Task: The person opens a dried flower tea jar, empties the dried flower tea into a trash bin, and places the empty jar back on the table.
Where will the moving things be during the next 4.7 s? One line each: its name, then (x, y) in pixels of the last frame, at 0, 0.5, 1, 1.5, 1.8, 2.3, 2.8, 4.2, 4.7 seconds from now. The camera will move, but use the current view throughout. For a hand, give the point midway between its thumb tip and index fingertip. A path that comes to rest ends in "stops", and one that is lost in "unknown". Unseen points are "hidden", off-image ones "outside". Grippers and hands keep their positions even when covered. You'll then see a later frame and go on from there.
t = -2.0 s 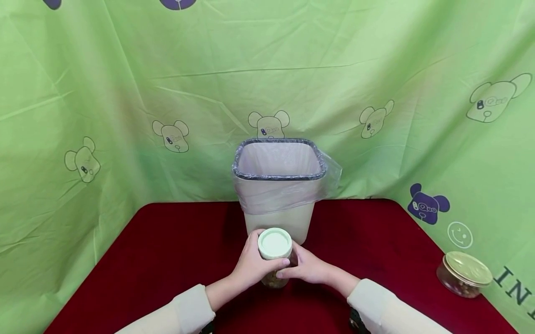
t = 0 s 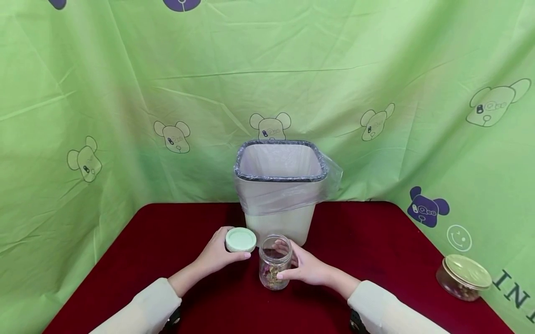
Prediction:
pale green jar lid: (241, 240) (242, 248) (244, 253) (245, 254) (245, 255) (245, 257) stops
left hand: (247, 244) (248, 253) (251, 259) (251, 260) (251, 262) (250, 264) (249, 267) (241, 203) (237, 174)

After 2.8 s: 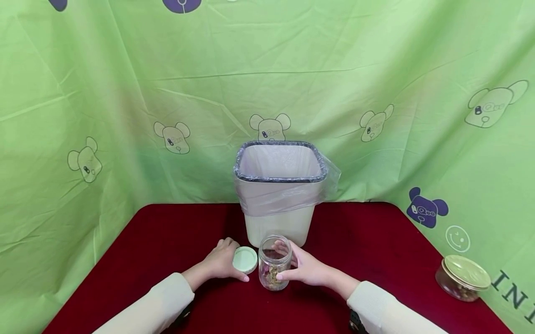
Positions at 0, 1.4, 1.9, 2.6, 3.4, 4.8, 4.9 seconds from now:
left hand: (248, 267) (241, 203) (237, 174) (241, 155) (246, 158) stops

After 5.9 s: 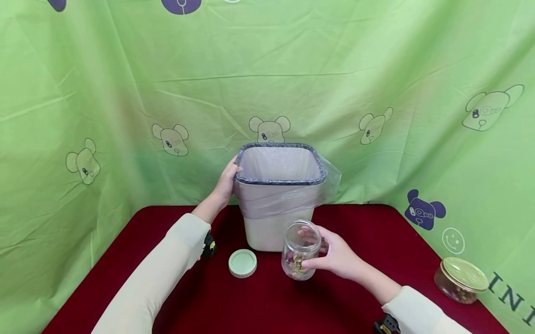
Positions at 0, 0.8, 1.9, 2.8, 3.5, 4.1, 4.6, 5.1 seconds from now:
clear plastic jar: (301, 251) (336, 216) (352, 161) (339, 142) (331, 137) (325, 139) stops
right hand: (307, 246) (346, 212) (358, 156) (343, 138) (337, 136) (330, 138) stops

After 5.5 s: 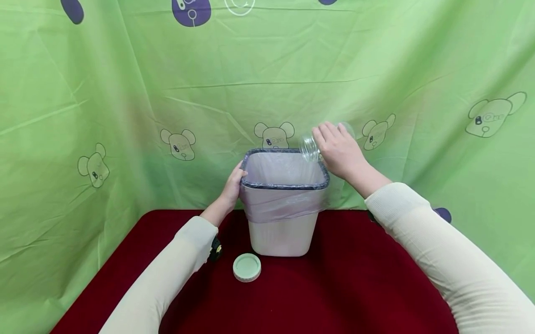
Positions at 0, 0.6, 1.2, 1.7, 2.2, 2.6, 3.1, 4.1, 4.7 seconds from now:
clear plastic jar: (326, 143) (323, 143) (321, 143) (321, 143) (320, 143) (319, 143) stops
right hand: (325, 140) (323, 138) (320, 139) (318, 139) (318, 140) (316, 140) (317, 141) (313, 142) (309, 142)

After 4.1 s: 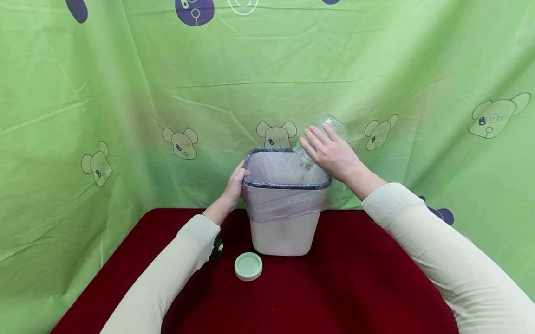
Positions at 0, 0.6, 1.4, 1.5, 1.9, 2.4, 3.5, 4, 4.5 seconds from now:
clear plastic jar: (320, 141) (318, 141) (314, 140) (314, 139) (310, 138) (307, 138) (305, 145) (305, 141) (309, 138)
right hand: (316, 142) (312, 142) (305, 148) (304, 149) (302, 151) (301, 154) (300, 162) (299, 157) (301, 152)

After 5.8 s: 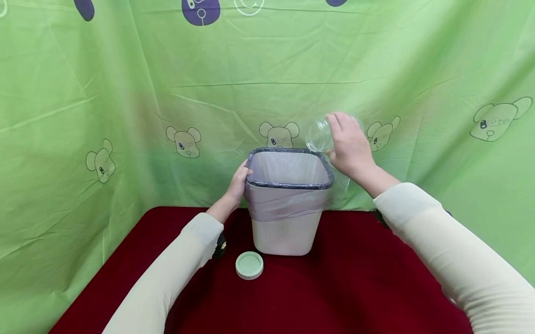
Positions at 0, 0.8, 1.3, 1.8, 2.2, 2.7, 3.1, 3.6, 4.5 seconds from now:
clear plastic jar: (333, 134) (347, 143) (352, 158) (353, 170) (353, 182) (353, 192) (351, 201) (347, 211) (344, 226)
right hand: (335, 133) (351, 140) (356, 152) (358, 164) (361, 176) (361, 187) (358, 197) (351, 206) (345, 223)

